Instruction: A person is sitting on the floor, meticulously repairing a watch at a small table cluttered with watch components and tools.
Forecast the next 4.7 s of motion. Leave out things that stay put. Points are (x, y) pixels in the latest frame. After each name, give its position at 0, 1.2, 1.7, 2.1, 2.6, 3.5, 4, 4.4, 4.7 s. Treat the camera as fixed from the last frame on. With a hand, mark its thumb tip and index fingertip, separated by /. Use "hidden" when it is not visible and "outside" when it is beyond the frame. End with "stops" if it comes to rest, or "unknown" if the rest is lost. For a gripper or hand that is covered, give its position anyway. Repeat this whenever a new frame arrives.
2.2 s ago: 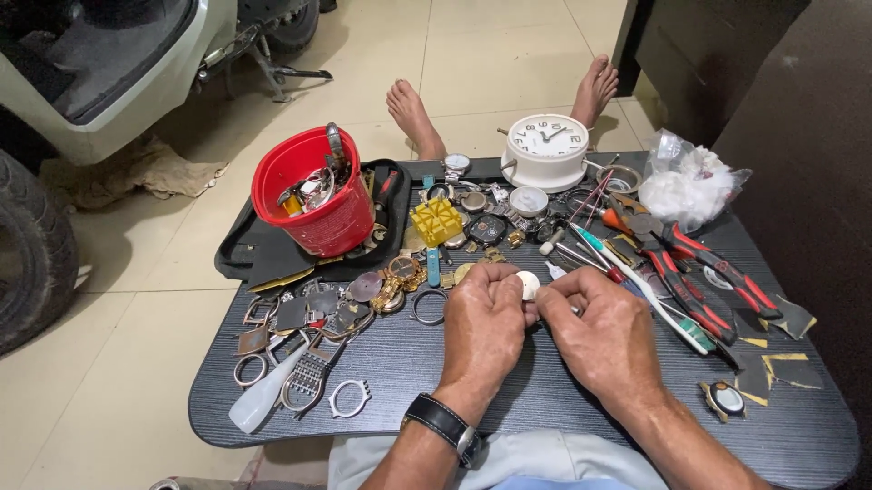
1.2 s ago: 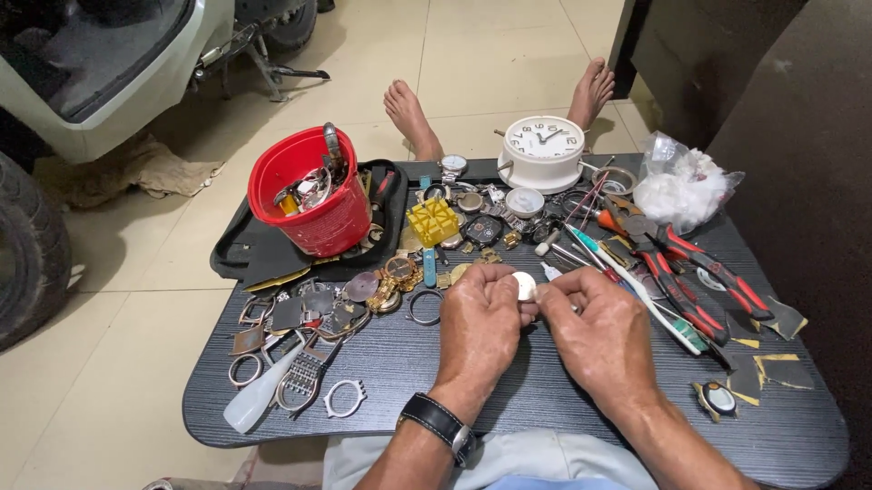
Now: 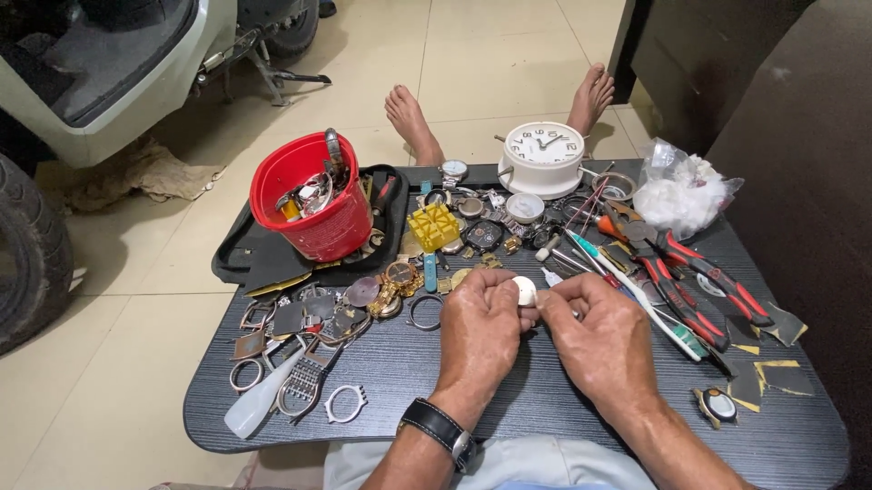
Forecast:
right hand: (546, 302)/(551, 307) (536, 308)/(538, 317) (544, 301)/(549, 309) (539, 304)/(540, 307) (535, 308)/(534, 312) stops

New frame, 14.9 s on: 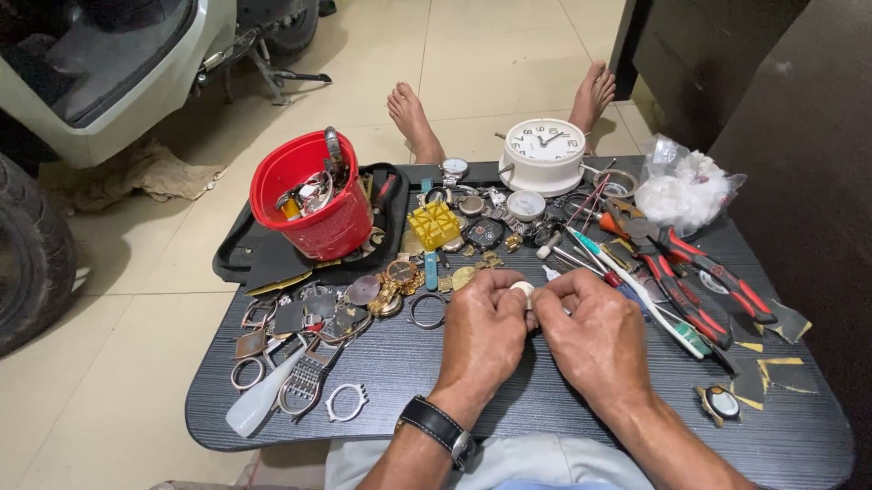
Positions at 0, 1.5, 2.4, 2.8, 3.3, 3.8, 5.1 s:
left hand: (520, 295)/(525, 282) (515, 297)/(526, 284) (512, 293)/(506, 270) (513, 295)/(511, 270) (516, 294)/(519, 284) stops

